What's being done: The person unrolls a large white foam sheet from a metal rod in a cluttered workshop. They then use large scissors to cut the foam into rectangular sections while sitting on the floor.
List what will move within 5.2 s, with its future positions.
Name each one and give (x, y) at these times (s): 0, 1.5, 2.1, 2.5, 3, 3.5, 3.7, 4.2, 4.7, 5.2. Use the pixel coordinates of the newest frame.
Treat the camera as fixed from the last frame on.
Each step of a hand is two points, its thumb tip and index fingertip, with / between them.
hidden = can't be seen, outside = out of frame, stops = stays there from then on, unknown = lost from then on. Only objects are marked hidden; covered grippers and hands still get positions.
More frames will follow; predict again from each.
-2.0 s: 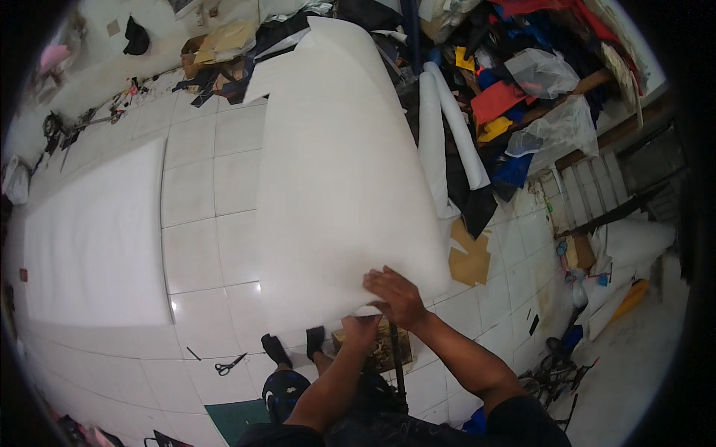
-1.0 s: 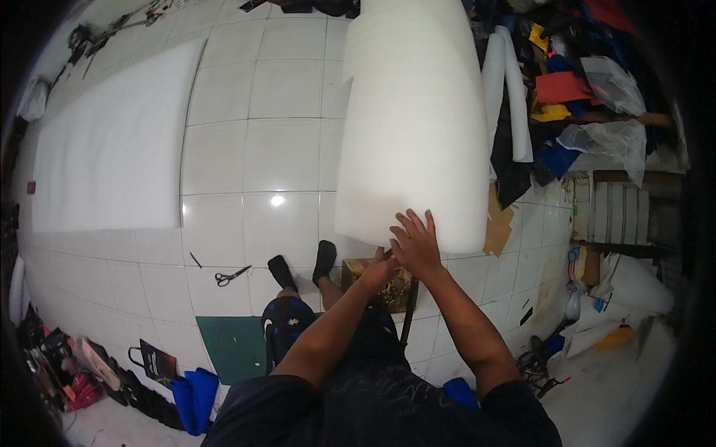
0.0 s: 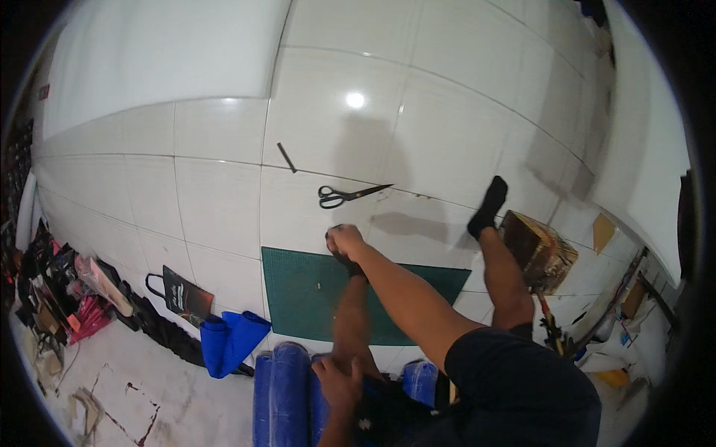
large white foam roll: (647, 145) (647, 145) (654, 98) (646, 100) (652, 102) (666, 129) (661, 136) hidden (667, 129) (663, 130)
large black scissors: (348, 196) (676, 227) (677, 233) (677, 228) (679, 232) (620, 320) (614, 341) (624, 304) (635, 306) (648, 294)
left hand: (356, 359)/(331, 357) (627, 170)/(600, 158) (658, 218)/(647, 210) (626, 205)/(621, 200) (643, 247)/(633, 237) (658, 260)/(646, 250) (660, 259)/(649, 246) (665, 264)/(654, 248) (666, 265)/(653, 252) (661, 261)/(650, 248)
right hand: (330, 226)/(332, 238) (673, 247)/(678, 250) (674, 251)/(675, 252) (671, 251)/(675, 252) (673, 252)/(674, 253) (608, 355)/(602, 352) (608, 369)/(599, 363) (619, 334)/(610, 326) (635, 332)/(622, 327) (650, 319)/(636, 320)

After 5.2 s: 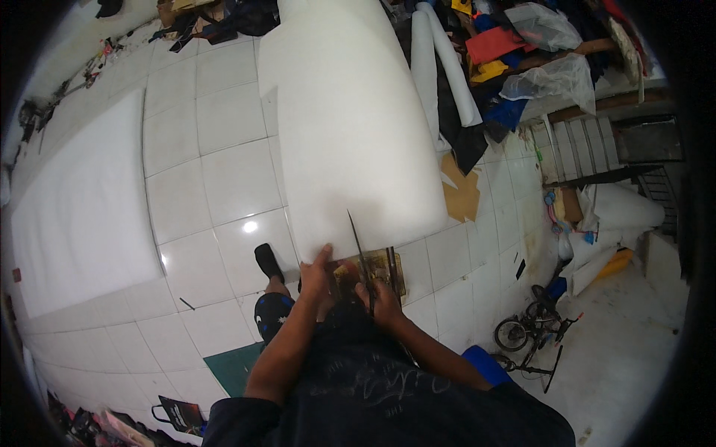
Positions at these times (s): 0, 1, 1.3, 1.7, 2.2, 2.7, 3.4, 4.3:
large white foam roll: (352, 123) (348, 101) (351, 103) (353, 98) (359, 84) (346, 67) (343, 53) (333, 59)
large black scissors: (364, 266) (347, 222) (342, 196) (337, 170) (329, 127) (320, 89) (308, 34) (292, 27)
white foam strip: hidden hidden hidden (303, 177) (300, 160) (292, 143) (290, 112) (263, 165)
left hand: (329, 247)/(328, 244) (322, 248)/(324, 245) (322, 247)/(322, 241) (321, 246)/(321, 241) (318, 249)/(319, 243) (310, 249)/(309, 243) (310, 259)/(306, 258) (266, 270)/(279, 276)
right hand: (359, 285)/(363, 290) (342, 242)/(348, 258) (334, 214)/(346, 235) (328, 186)/(339, 209) (318, 142)/(330, 169) (311, 95)/(321, 125) (298, 34)/(309, 60) (284, 41)/(301, 54)

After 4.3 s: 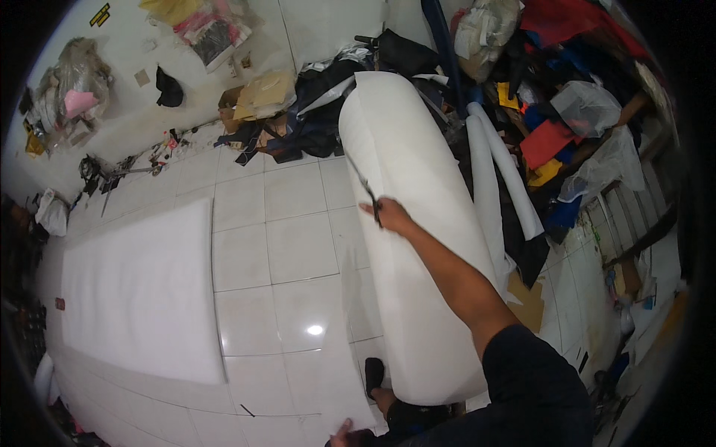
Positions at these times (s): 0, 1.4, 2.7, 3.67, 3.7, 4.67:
large white foam roll: (412, 229) (438, 255) (442, 268) (446, 286) (443, 285) (427, 295)
large black scissors: (368, 190) hidden (579, 337) (436, 431) (432, 432) (456, 343)
white foam strip: (345, 335) (565, 433) (531, 361) stops
left hand: (341, 420)/(353, 426) (414, 359)/(395, 351) (412, 369)/(406, 374) (410, 377)/(408, 382) (410, 378)/(408, 382) (399, 377)/(398, 378)

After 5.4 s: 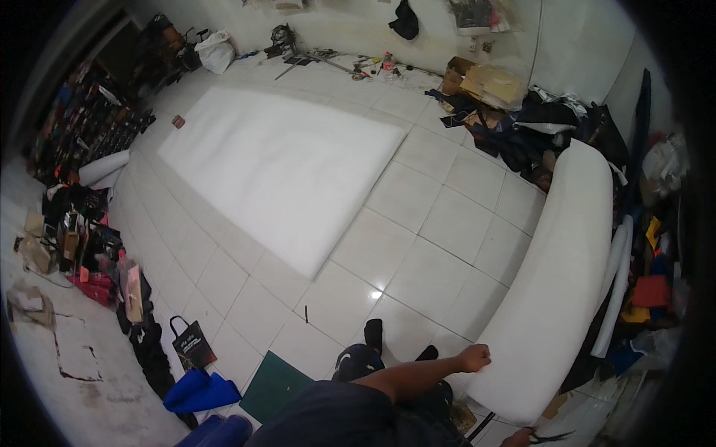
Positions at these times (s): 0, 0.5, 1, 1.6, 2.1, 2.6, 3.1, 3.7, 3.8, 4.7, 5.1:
large white foam roll: (559, 285) (554, 300) (549, 304) (561, 295) (562, 301) (562, 298) (559, 303) (553, 299) (564, 303) (553, 266) (552, 242)
large black scissors: (546, 438) (521, 415) (521, 409) (519, 411) hidden hidden hidden (490, 430) outside (543, 299) (546, 257)
left hand: (489, 363)/(485, 361) (475, 345)/(472, 347) (488, 340)/(484, 338) (485, 343)/(479, 344) (477, 353)/(471, 354) (473, 351)/(467, 351) (476, 354)/(469, 354) (467, 368)/(462, 366) (473, 369)/(469, 365) (459, 349)/(464, 332) (231, 320)/(230, 320)
right hand: (534, 418)/(544, 422) (531, 405)/(527, 391) (537, 401)/(528, 391) (527, 405)/(521, 389) (520, 399)/(519, 388) (519, 388)/(517, 378) (513, 385)/(511, 378) (488, 413)/(487, 410) (481, 441)/(480, 440) (529, 323)/(533, 320) (535, 277)/(533, 282)

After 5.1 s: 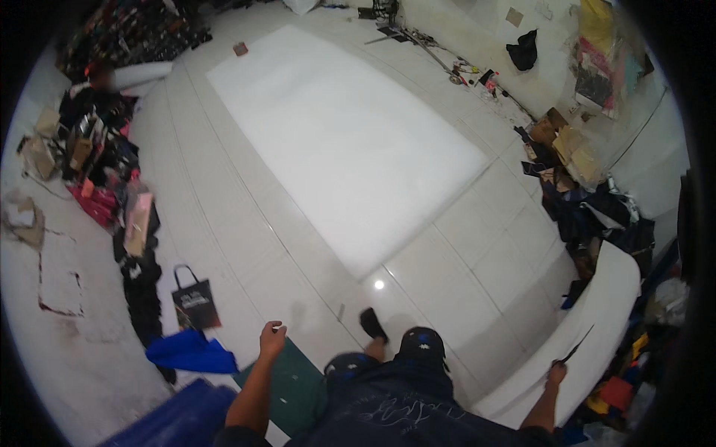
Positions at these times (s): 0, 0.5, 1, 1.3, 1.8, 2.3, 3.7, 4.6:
large white foam roll: (582, 341) (576, 285) (498, 209) (382, 105) (254, 25) (214, 16) (225, 0) (246, 43)
large black scissors: (573, 350) (551, 259) (466, 137) (391, 58) (293, 3) (241, 3) (230, 8) (220, 48)
left hand: (285, 327)/(280, 324) (220, 241)/(218, 241) (165, 203)/(166, 207) (159, 111)/(161, 113) (163, 73)/(164, 74) (144, 66)/(145, 67) (210, 20)/(212, 23) (251, 29)/(251, 37)
right hand: (559, 361)/(556, 364) (537, 270)/(539, 274) (453, 141)/(462, 147) (380, 63)/(397, 62) (284, 16)/(289, 16) (241, 8)/(243, 9) (227, 14)/(227, 15) (218, 52)/(218, 52)

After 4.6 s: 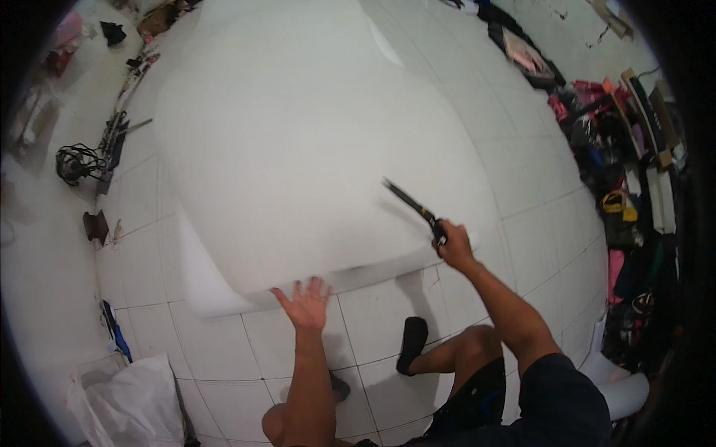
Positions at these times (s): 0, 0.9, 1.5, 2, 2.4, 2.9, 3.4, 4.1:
large white foam roll: (319, 140) (318, 149) (305, 150) (328, 179) (307, 174) (320, 179) (348, 158) (368, 160)
large black scissors: (426, 216) (419, 229) (395, 290) (390, 276) stops
round reddish tin can: (353, 251) (353, 251) (353, 251) (353, 251) (358, 249) (357, 286) (361, 315) (357, 330)
left hand: (275, 288)/(298, 283) (287, 259)/(290, 255) (298, 260)/(288, 264) (298, 259)/(292, 274) (303, 256)/(288, 270) (286, 257)/(275, 266) (300, 246)/(291, 251) (302, 255)/(294, 256)
right hand: (437, 243)/(437, 228) (426, 252)/(430, 245) (411, 307)/(411, 296) (396, 275)/(401, 254) (359, 247)/(356, 235) (356, 299)/(358, 287) (370, 323)/(369, 309) (469, 214)/(484, 214)

